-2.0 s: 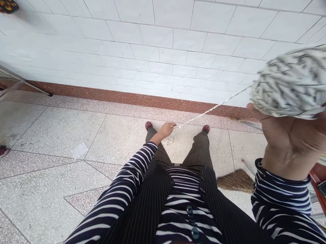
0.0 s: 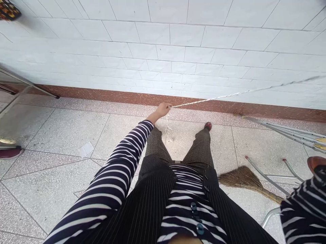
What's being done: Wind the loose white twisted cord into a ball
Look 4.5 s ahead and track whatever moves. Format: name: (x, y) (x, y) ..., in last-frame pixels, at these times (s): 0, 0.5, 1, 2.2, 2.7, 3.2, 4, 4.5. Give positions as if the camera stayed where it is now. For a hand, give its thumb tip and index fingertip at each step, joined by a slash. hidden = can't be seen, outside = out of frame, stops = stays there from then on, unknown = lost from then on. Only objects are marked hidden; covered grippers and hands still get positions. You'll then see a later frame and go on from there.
ball of white twisted cord: hidden hidden (196, 98) (186, 145) (187, 144) (192, 140) (238, 112) hidden
left hand: (169, 108)/(172, 107) (178, 124)/(181, 118) (185, 137)/(182, 143) (184, 136)/(186, 139) (185, 135)/(186, 138) (181, 137)/(181, 142) (178, 129)/(179, 129) (185, 133)/(185, 135)

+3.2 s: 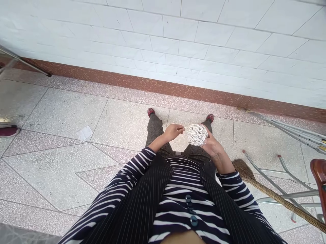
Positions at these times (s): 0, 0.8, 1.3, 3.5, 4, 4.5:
ball of white twisted cord: (197, 134) (262, 111) hidden hidden hidden outside
left hand: (184, 130)/(184, 134) (181, 120)/(182, 121) (188, 125)/(187, 127) unknown
right hand: (200, 141)/(197, 125) (270, 122)/(275, 90) unknown

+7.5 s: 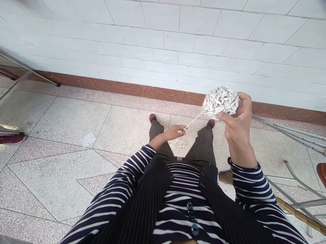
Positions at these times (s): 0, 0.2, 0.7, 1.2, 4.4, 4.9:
ball of white twisted cord: (221, 103) (201, 111) (202, 117) (204, 132) hidden hidden
left hand: (186, 134)/(188, 130) (195, 127)/(196, 122) (188, 132)/(184, 138) (189, 127)/(189, 130) (202, 129)/(201, 135) (179, 127)/(180, 127)
right hand: (213, 114)/(233, 97) (199, 121)/(212, 95) (197, 119)/(204, 111) (210, 138)/(200, 120) unknown

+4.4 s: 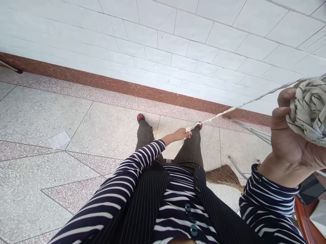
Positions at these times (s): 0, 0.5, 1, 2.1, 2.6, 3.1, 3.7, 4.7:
ball of white twisted cord: hidden hidden (221, 102) (242, 118) (209, 119) (198, 131) (190, 139) (287, 120)
left hand: (192, 132)/(190, 138) (169, 130)/(170, 129) (201, 114)/(203, 106) (170, 127)/(170, 130) (189, 124)/(190, 114) (180, 144)/(177, 150) (180, 129)/(178, 134) (172, 124)/(172, 127)

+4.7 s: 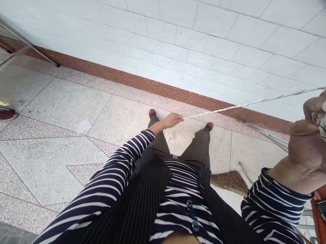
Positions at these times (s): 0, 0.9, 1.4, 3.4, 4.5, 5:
ball of white twisted cord: (321, 122) (242, 109) (225, 106) hidden hidden hidden
left hand: (182, 120)/(182, 123) (185, 121)/(188, 115) (200, 135)/(193, 140) (196, 134)/(200, 125) (168, 112)/(168, 115) (167, 98)/(168, 101)

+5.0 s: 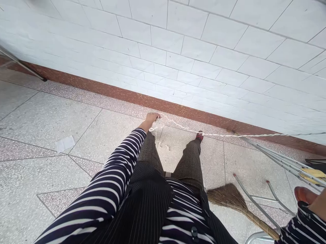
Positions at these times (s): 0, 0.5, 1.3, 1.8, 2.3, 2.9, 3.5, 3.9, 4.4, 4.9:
ball of white twisted cord: hidden (264, 110) (234, 136) hidden hidden (182, 157) (203, 140) (181, 151) (193, 152) (219, 149)
left hand: (160, 114)/(161, 116) (176, 135)/(176, 127) (185, 151)/(183, 157) (166, 127)/(165, 131) (170, 105)/(172, 104) (182, 155)/(183, 154) (167, 157)/(164, 162) (173, 149)/(172, 153) (172, 144)/(172, 148) (176, 150)/(173, 154)

